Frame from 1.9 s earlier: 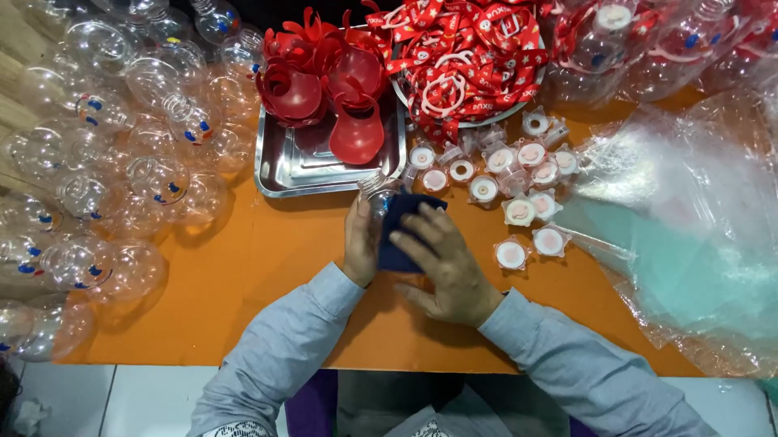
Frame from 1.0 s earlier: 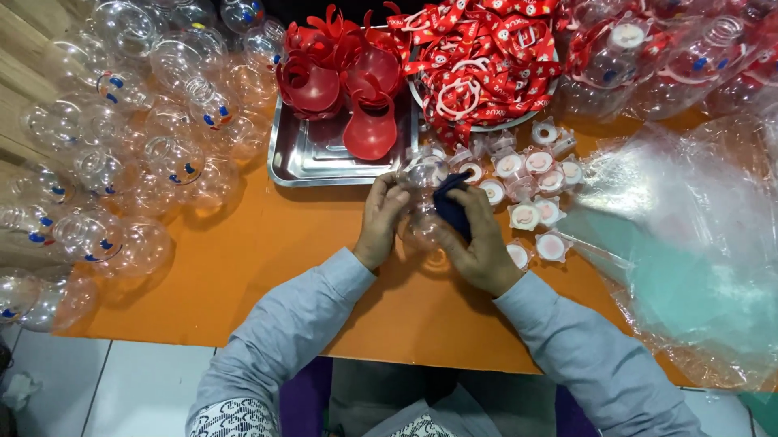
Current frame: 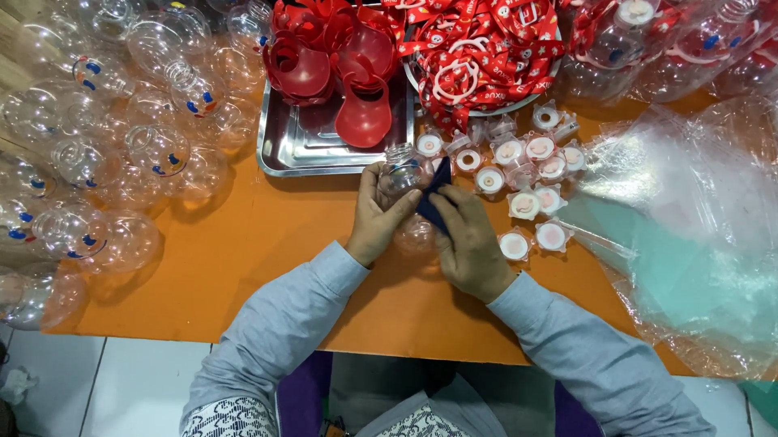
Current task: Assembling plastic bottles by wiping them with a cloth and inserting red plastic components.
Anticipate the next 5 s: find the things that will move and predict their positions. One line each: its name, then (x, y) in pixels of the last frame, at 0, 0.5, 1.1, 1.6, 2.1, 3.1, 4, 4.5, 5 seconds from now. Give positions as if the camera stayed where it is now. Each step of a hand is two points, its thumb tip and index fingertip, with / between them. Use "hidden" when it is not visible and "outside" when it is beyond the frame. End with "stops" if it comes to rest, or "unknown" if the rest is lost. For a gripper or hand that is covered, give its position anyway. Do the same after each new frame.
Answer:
clear plastic snowman-shaped bottle: (410, 200) (406, 206) (398, 202) (378, 201) (395, 206) (393, 208) (385, 202) (394, 208) (393, 204)
dark blue cloth: (435, 197) (431, 200) (424, 192) (399, 217) (428, 198) (430, 205) (415, 208) (428, 197) (405, 224)
left hand: (419, 193)/(397, 167) (409, 191)/(395, 166) (403, 183)/(391, 166) (370, 160)/(378, 158) (382, 188)/(393, 160) (402, 216)/(381, 163) (384, 186)/(379, 161) (392, 191)/(390, 170) (390, 180)/(391, 168)
right hand: (435, 224)/(429, 196) (429, 229)/(431, 201) (418, 233)/(422, 189) (387, 266)/(376, 229) (399, 256)/(421, 188) (406, 221)/(400, 213) (401, 241)/(407, 203) (432, 212)/(423, 191) (388, 264)/(384, 240)

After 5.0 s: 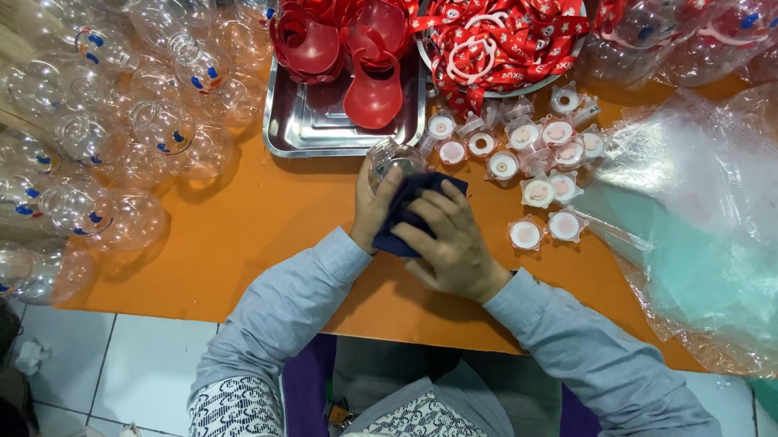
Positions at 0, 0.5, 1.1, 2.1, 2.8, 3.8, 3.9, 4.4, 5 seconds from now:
clear plastic snowman-shaped bottle: (405, 189) (414, 202) (425, 192) (393, 170) (420, 194) (408, 192) stops
dark blue cloth: (417, 211) (445, 191) (462, 186) (439, 184) (453, 185) (422, 206) (427, 198) (420, 205) (421, 193)
left hand: (403, 165)/(404, 151) (411, 179)/(415, 150) (408, 169)/(419, 145) (379, 162)/(372, 127) (417, 181)/(404, 154) (402, 169)/(405, 152) (394, 168)/(401, 152) (393, 167)/(403, 152) (388, 162)/(400, 148)
right hand: (398, 251)/(394, 226) (418, 232)/(436, 184) (453, 212)/(454, 175) (427, 231)/(429, 179) (461, 204)/(456, 183) (407, 245)/(405, 222) (425, 226)/(423, 198) (394, 250)/(397, 220) (400, 248)/(410, 201)

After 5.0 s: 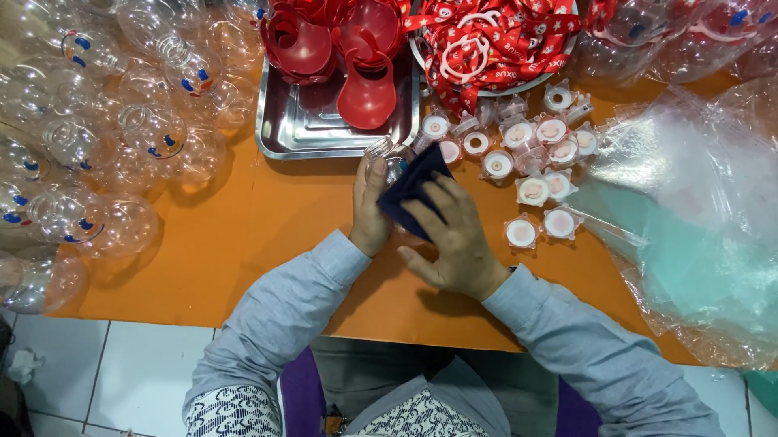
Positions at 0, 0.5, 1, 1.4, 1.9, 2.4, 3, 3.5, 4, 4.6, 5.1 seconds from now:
clear plastic snowman-shaped bottle: (399, 188) (405, 200) (390, 183) (399, 191) (408, 194) (400, 188) (408, 195) (411, 197) (410, 201) (395, 189) (402, 191)
dark blue cloth: (415, 192) (436, 189) (435, 181) (415, 195) (439, 184) (410, 204) (422, 207) (426, 202) (438, 188) (407, 203) (411, 209)
left hand: (381, 161)/(392, 147) (373, 172)/(395, 153) (352, 152)/(377, 133) (380, 166)/(392, 147) (389, 163)/(397, 147) (387, 163)/(395, 149) (390, 170)/(404, 153) (390, 170)/(403, 156) (374, 168)/(399, 150) (382, 160)/(390, 148) (380, 162)/(393, 151)
right hand: (395, 248)/(403, 200) (412, 238)/(427, 178) (411, 222)/(429, 166) (400, 238)/(409, 196) (419, 225)/(432, 175) (396, 246)/(397, 216) (402, 243)/(416, 201) (405, 242)/(420, 205) (416, 233)/(430, 178) (392, 249)/(394, 216) (394, 255)/(403, 214)

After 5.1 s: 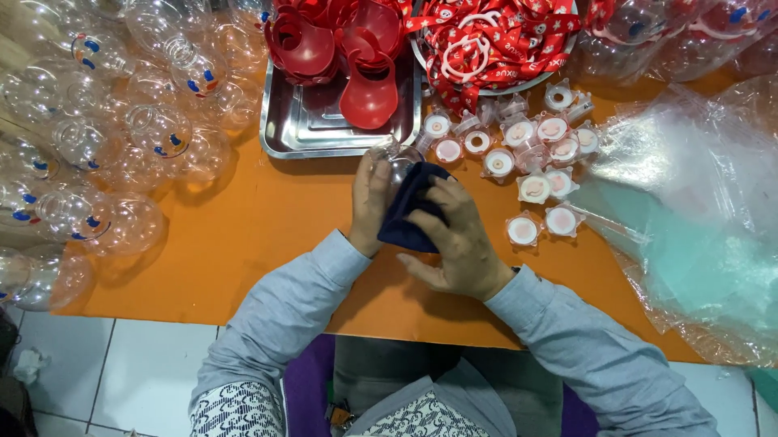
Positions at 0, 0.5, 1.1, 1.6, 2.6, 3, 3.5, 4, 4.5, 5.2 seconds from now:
clear plastic snowman-shaped bottle: (405, 191) (413, 200) (385, 177) (400, 186) (393, 185) (401, 183) (405, 188) (395, 182) (410, 181) (407, 183)
dark blue cloth: (413, 209) (444, 188) (404, 196) (444, 188) (406, 201) (419, 183) (428, 169) (403, 197) (440, 184) (425, 187)
left hand: (382, 162)/(396, 152) (384, 173)/(404, 151) (344, 145)/(380, 133) (367, 185)/(365, 139) (372, 160)/(384, 147) (378, 156)/(392, 141) (382, 161)/(392, 147) (373, 157)/(393, 139) (411, 175)/(402, 139) (403, 166)/(400, 147)
right hand: (397, 254)/(406, 213) (415, 237)/(436, 178) (395, 243)/(396, 205) (421, 201)/(418, 210) (388, 244)/(401, 198) (397, 231)/(415, 179) (416, 196)/(426, 163) (387, 236)/(399, 200) (426, 211)/(432, 179) (418, 221)/(420, 194)

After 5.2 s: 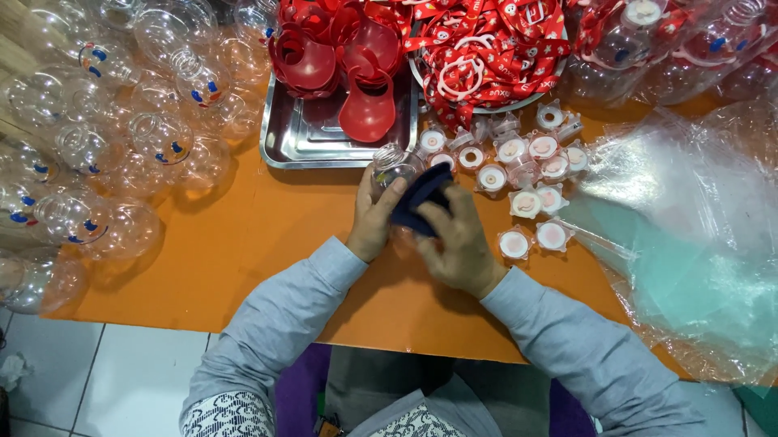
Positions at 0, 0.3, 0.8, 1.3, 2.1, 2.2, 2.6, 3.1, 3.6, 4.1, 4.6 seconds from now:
clear plastic snowman-shaped bottle: (405, 195) (408, 189) (402, 181) (402, 189) (381, 175) (393, 179) (395, 187) (399, 190) (395, 186) (398, 191) (393, 185)
dark blue cloth: (422, 199) (431, 185) (420, 196) (427, 188) (402, 205) (413, 202) (433, 190) (425, 194) (412, 196) (432, 195) (401, 205)
left hand: (401, 178)/(399, 160) (395, 172)/(398, 157) (380, 171)/(381, 153) (367, 172)/(392, 151) (339, 160)/(368, 144) (358, 166)/(379, 149) (348, 163)/(393, 152) (364, 168)/(389, 149) (361, 166)/(383, 149) stops
right hand: (415, 232)/(417, 206) (418, 221)/(426, 194) (395, 248)/(400, 215) (410, 241)/(418, 196) (388, 251)/(386, 219) (392, 248)/(397, 209) (413, 242)/(431, 171) (393, 244)/(418, 187) (396, 241)/(412, 190) (393, 248)/(426, 174) (394, 237)/(397, 196)

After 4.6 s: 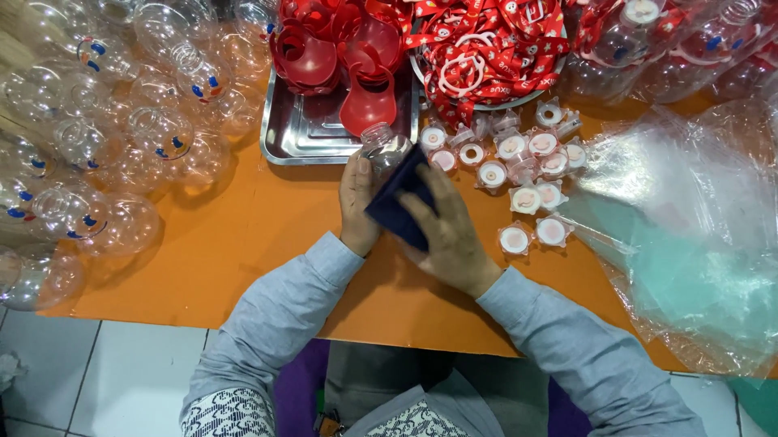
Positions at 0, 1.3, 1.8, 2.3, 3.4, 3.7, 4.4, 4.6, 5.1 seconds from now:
clear plastic snowman-shaped bottle: (394, 180) (395, 179) (402, 179) (408, 187) (389, 180) (401, 192) (400, 192) (401, 193) (394, 186)
dark blue cloth: (402, 199) (413, 199) (424, 194) (442, 196) (402, 202) (436, 190) (443, 188) (435, 187) (402, 201)
left hand: (362, 160)/(382, 144) (381, 166)/(390, 148) (389, 175)/(378, 142) (389, 167)/(403, 147) (365, 163)/(369, 143) (375, 179)/(380, 148) (381, 189)/(372, 141) (381, 183)/(383, 143) (372, 169)/(379, 147)
right hand: (395, 232)/(398, 190) (394, 234)/(404, 195) (404, 232)/(420, 182) (443, 216)/(435, 181) (386, 252)/(388, 203) (400, 251)/(425, 176) (411, 232)/(421, 185) (407, 235)/(430, 173) (393, 250)/(401, 191)

